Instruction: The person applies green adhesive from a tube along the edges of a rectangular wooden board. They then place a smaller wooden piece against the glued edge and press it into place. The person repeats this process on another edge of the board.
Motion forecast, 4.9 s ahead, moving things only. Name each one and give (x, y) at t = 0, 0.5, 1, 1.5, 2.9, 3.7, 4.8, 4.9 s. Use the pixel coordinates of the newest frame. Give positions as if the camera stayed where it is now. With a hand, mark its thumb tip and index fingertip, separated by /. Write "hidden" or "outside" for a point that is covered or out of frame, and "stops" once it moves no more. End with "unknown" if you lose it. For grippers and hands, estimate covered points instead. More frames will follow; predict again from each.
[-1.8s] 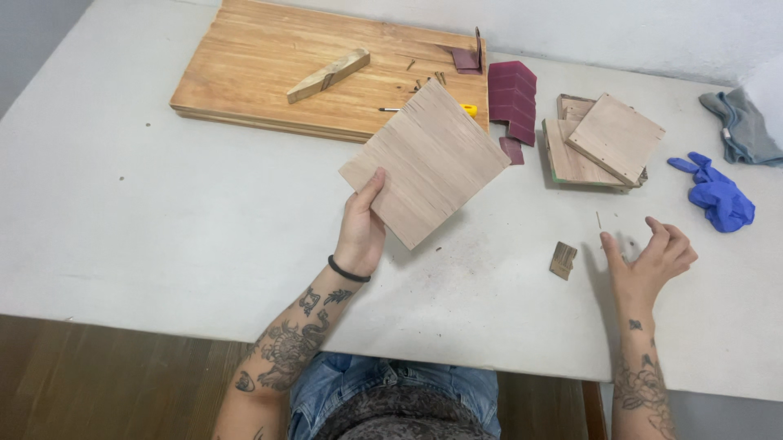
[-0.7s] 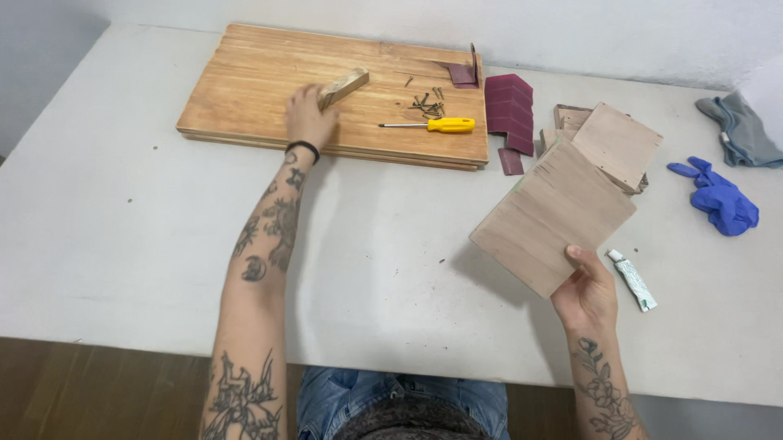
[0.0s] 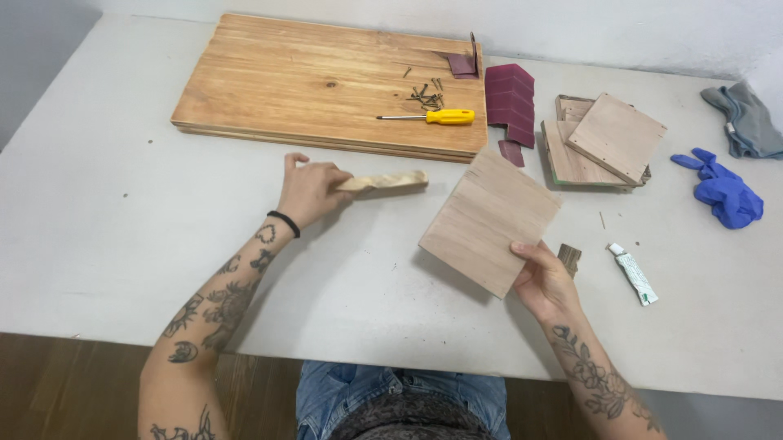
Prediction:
square plywood board: (491, 221) (466, 225) (455, 214) (417, 213) (384, 211) (379, 201) (355, 161) (357, 170)
narrow wooden stick: (377, 182) (363, 213) (363, 213) (363, 213) (363, 213) (363, 213) (397, 211) (399, 211)
left hand: (349, 196)/(351, 178) (356, 191)/(360, 169) (351, 187)/(366, 186) (374, 230)/(380, 230) (348, 220)/(350, 220) (339, 210)/(348, 212) (323, 191)/(330, 192) (321, 190)/(329, 191)
right hand: (512, 244)/(512, 222) (487, 237)/(480, 219) (480, 229)/(477, 211) (443, 231)/(456, 216) (520, 253)/(531, 220) (487, 218)/(505, 189) (418, 237)/(430, 203) (420, 238)/(430, 203)

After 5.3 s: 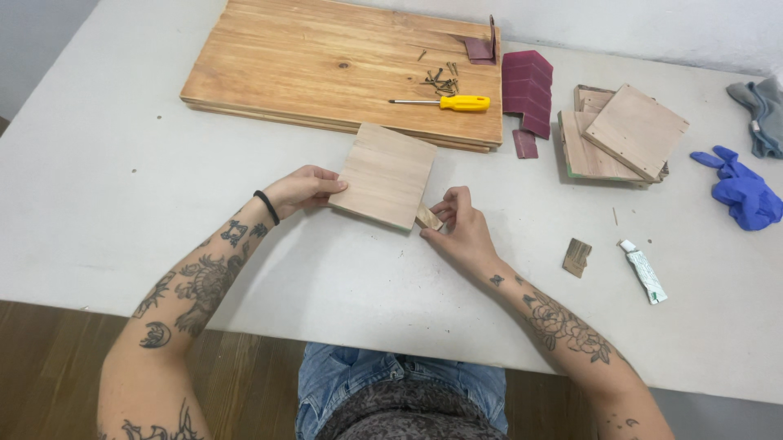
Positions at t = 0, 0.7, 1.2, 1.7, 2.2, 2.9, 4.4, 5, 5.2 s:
square plywood board: (384, 176) (391, 175) (391, 175) (388, 174) (402, 180) (402, 184) (409, 189) stops
narrow wooden stick: (423, 215) (445, 198) (414, 186) (412, 185) (449, 205) (441, 207) (366, 169) stops
left hand: (345, 186)/(350, 187) (364, 198)/(368, 199) (396, 197)/(396, 195) (396, 195)/(395, 194) (370, 202)/(373, 201) (359, 205)/(360, 205) (371, 207)/(369, 206) (370, 194)/(368, 202) (339, 128)/(339, 141)
right hand: (426, 233)/(444, 199) (454, 212)/(469, 190) (469, 208)/(494, 179) (467, 208)/(494, 180) (450, 218)/(478, 188) (433, 222)/(458, 190) (470, 220)/(496, 189) (469, 222)/(494, 189) (476, 216)/(501, 188)

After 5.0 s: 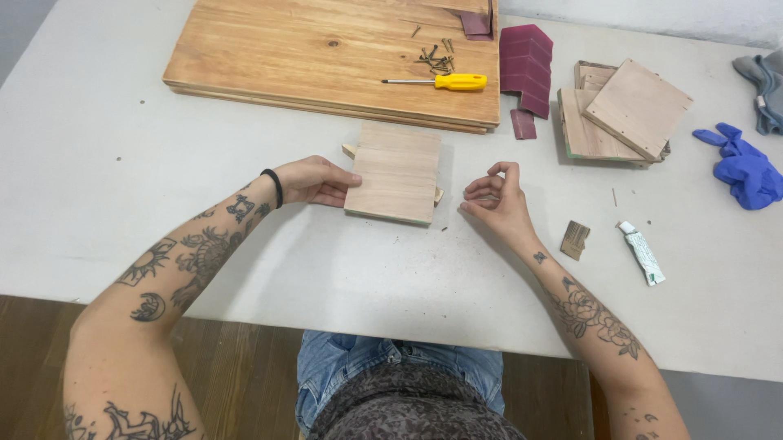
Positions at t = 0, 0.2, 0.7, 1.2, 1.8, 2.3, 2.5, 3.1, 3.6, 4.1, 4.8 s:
left hand: (361, 179)/(360, 187) (326, 110)/(328, 124) (418, 118)/(515, 118) (435, 127)/(526, 123) (424, 140)/(521, 118) (412, 142)/(513, 109) (428, 159)/(526, 128) (414, 153)/(518, 117) (424, 155)/(519, 122) (429, 162)/(519, 129) (420, 217)/(515, 119)
right hand: (464, 206)/(489, 171) (470, 200)/(496, 171) (419, 257)/(471, 192) (422, 284)/(478, 214) (417, 290)/(495, 223) (421, 305)/(489, 240) (430, 296)/(511, 234) (436, 307)/(520, 242) (428, 317)/(503, 247) (424, 305)/(504, 242) (464, 249)/(478, 195)

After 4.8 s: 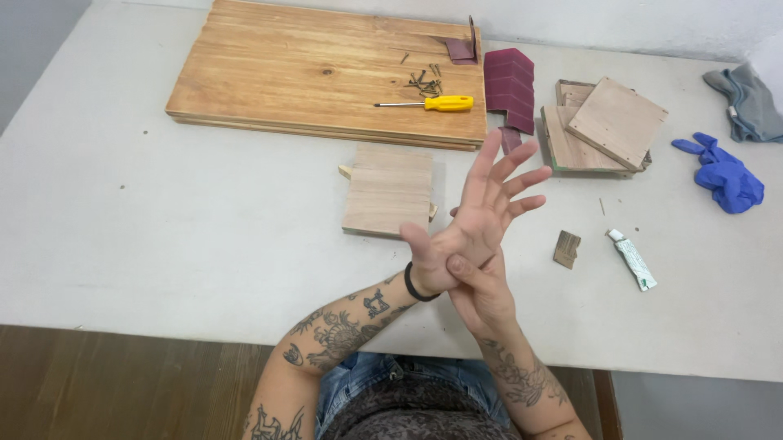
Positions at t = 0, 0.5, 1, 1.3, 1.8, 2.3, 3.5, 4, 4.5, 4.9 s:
left hand: (407, 229)/(493, 134) (388, 241)/(474, 123) (407, 251)/(464, 130) (447, 262)/(485, 141) (399, 170)/(496, 134) (458, 186)/(528, 222) (438, 172)/(481, 172) (431, 170)/(480, 170) stops
right hand: (452, 259)/(464, 207) (448, 248)/(476, 179) (487, 256)/(498, 163) (448, 252)/(467, 180) (452, 264)/(485, 211) (461, 250)/(442, 240) (447, 267)/(449, 242) (445, 268)/(449, 239) (445, 269)/(446, 244) (446, 272)/(445, 247)

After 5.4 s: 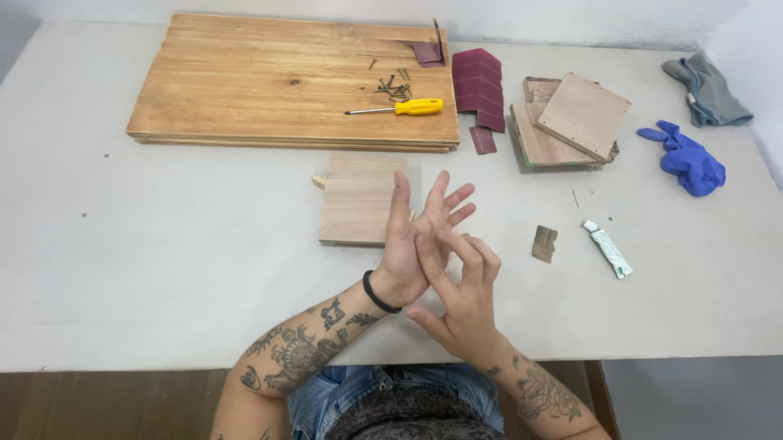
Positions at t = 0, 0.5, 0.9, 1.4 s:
left hand: (394, 175)/(448, 173) (419, 171)/(469, 164) (492, 235)/(509, 225) (416, 236)/(423, 293)
right hand: (408, 306)/(420, 236) (451, 316)/(448, 233) (509, 227)/(538, 174) (656, 104)/(644, 112)

